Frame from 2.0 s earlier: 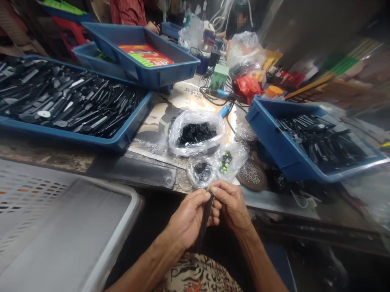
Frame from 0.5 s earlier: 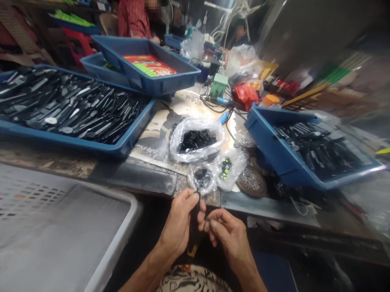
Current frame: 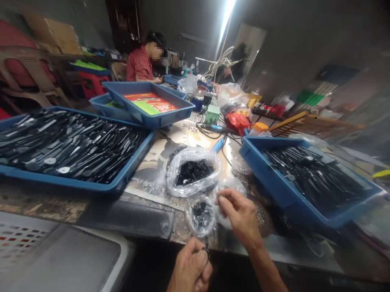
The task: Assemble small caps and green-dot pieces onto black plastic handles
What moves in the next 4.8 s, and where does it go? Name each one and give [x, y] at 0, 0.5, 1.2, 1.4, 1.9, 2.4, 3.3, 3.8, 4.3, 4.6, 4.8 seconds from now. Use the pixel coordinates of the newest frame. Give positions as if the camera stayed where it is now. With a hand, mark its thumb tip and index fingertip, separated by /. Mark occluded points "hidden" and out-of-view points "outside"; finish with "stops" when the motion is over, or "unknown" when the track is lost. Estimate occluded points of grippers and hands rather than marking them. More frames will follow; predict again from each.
black plastic handle: [205, 255] [200, 259] [189, 242] [193, 239] [210, 261] [208, 261] [207, 261] [209, 265] [214, 270] [218, 273] [216, 273]
black stemmed plastic cap: hidden hidden [201, 168] [207, 200] [221, 243] [217, 238] [214, 243] [214, 248] [221, 261] [223, 263] [219, 264]
left hand: [209, 246]/[204, 257] [201, 250]/[201, 266] [192, 238]/[193, 250] [195, 233]/[197, 243] [215, 244]/[216, 252] [212, 247]/[213, 253] [211, 250]/[211, 255] [211, 252]/[211, 261] [216, 270]/[220, 273] [216, 273]/[221, 286] [214, 272]/[219, 280]
right hand: [219, 196]/[217, 200] [189, 173]/[186, 172] [207, 172]/[202, 170] [210, 202]/[207, 198] [224, 257]/[220, 242] [225, 231]/[220, 225] [221, 233]/[219, 235] [218, 237]/[220, 246] [225, 255]/[222, 254] [226, 259]/[223, 257] [223, 258]/[220, 257]

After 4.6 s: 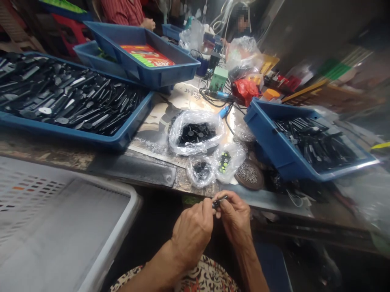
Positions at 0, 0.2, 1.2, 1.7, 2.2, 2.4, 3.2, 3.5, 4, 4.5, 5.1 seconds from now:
black plastic handle: [213, 209] [211, 209] [206, 209] [203, 202] [187, 191] [193, 190] [205, 190] [207, 191] [208, 192] [208, 191] [213, 192]
black stemmed plastic cap: [218, 203] [214, 203] [209, 200] [206, 196] [189, 182] [195, 182] [207, 184] [209, 185] [210, 185] [210, 184] [215, 185]
left hand: [211, 210]/[214, 217] [209, 209]/[213, 214] [213, 203]/[209, 206] [205, 201]/[204, 203] [192, 186]/[190, 188] [196, 186]/[195, 189] [209, 188]/[207, 192] [212, 188]/[208, 190] [212, 189]/[210, 191] [212, 187]/[209, 189] [217, 188]/[215, 190]
right hand: [220, 200]/[218, 199] [218, 199]/[215, 199] [211, 191]/[212, 197] [216, 186]/[212, 192] [239, 166]/[234, 164] [240, 165]/[234, 164] [247, 174]/[241, 171] [245, 174]/[239, 174] [242, 172]/[239, 176] [251, 171]/[245, 171] [260, 173]/[255, 171]

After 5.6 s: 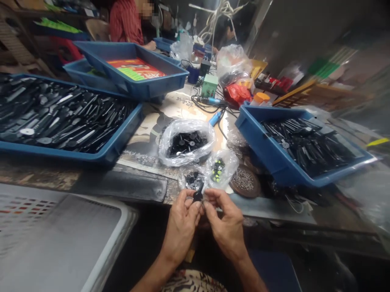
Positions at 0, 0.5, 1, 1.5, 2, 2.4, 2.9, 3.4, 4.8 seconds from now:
black plastic handle: [196, 204] [196, 207] [199, 209] [201, 216] [197, 214] [198, 212] [199, 211] [197, 209] [195, 208]
black stemmed plastic cap: [198, 195] [199, 198] [203, 200] [203, 209] [200, 206] [201, 204] [202, 203] [200, 200] [199, 199]
left hand: [201, 200]/[199, 196] [195, 206]/[202, 200] [202, 210]/[204, 209] [205, 215]/[204, 215] [196, 215]/[203, 205] [199, 211]/[204, 207] [200, 210]/[203, 206] [200, 206]/[198, 201] [198, 206]/[198, 200]
right hand: [208, 201]/[205, 194] [207, 203]/[205, 203] [205, 204]/[208, 194] [208, 202]/[205, 203] [203, 194]/[205, 201] [204, 192]/[204, 200] [204, 189]/[206, 199] [201, 187]/[205, 200] [204, 203]/[203, 207]

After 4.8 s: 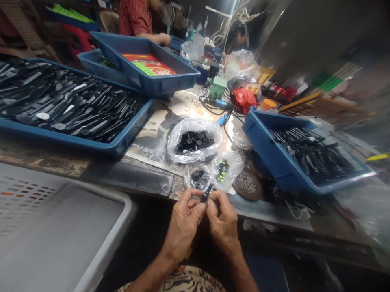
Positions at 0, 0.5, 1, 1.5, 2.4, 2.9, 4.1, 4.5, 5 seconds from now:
black plastic handle: [202, 204] [205, 204] [194, 198] [187, 197] [192, 200] [191, 204] [196, 201] stops
black stemmed plastic cap: [205, 195] [211, 196] [197, 190] [190, 188] [196, 189] [198, 187] [198, 191] stops
small green-dot piece: hidden hidden hidden hidden hidden [226, 171] [199, 194] stops
left hand: [206, 202]/[205, 197] [207, 204]/[211, 195] [197, 195]/[195, 192] [188, 192]/[187, 190] [194, 193]/[191, 191] [196, 192]/[194, 189] [198, 194]/[196, 193] [199, 195]/[199, 195] [199, 198]/[198, 196]
right hand: [211, 200]/[209, 204] [212, 197]/[212, 200] [229, 186]/[228, 191] [228, 174]/[225, 173] [219, 172]/[216, 171] [226, 171]/[225, 172] [205, 202]/[199, 191] [204, 200]/[204, 192] [204, 199]/[203, 191]

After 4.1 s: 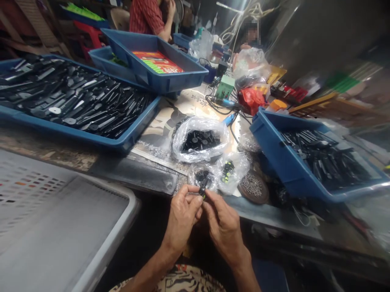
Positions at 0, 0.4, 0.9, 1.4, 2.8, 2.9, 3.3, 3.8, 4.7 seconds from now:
black plastic handle: [200, 201] [204, 202] [203, 203] [202, 204] [202, 191] [202, 190] [202, 189] [200, 192] [203, 198]
black stemmed plastic cap: [202, 191] [205, 192] [205, 193] [204, 194] [207, 183] [206, 181] [206, 180] [204, 183] [209, 189]
left hand: [202, 195]/[201, 193] [204, 196]/[204, 195] [204, 198]/[203, 196] [203, 200]/[202, 197] [205, 188]/[203, 187] [204, 186]/[201, 185] [204, 184]/[202, 184] [202, 189]/[202, 187] [202, 196]/[210, 194]
right hand: [209, 203]/[204, 191] [209, 201]/[208, 192] [209, 199]/[208, 192] [208, 201]/[207, 194] [219, 179]/[212, 195] [221, 178]/[212, 192] [225, 182]/[210, 191] [223, 185]/[208, 197] [213, 188]/[216, 200]

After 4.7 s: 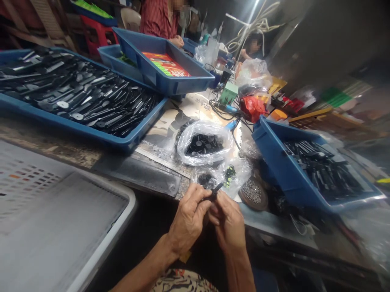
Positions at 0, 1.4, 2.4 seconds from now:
black plastic handle: [208, 202] [206, 212] [183, 226]
black stemmed plastic cap: [214, 193] [203, 190] [181, 198]
left hand: [207, 200]/[215, 198] [206, 210]/[202, 215] [184, 227]/[192, 214]
right hand: [218, 192]/[219, 205] [209, 218]/[211, 200] [187, 232]/[194, 221]

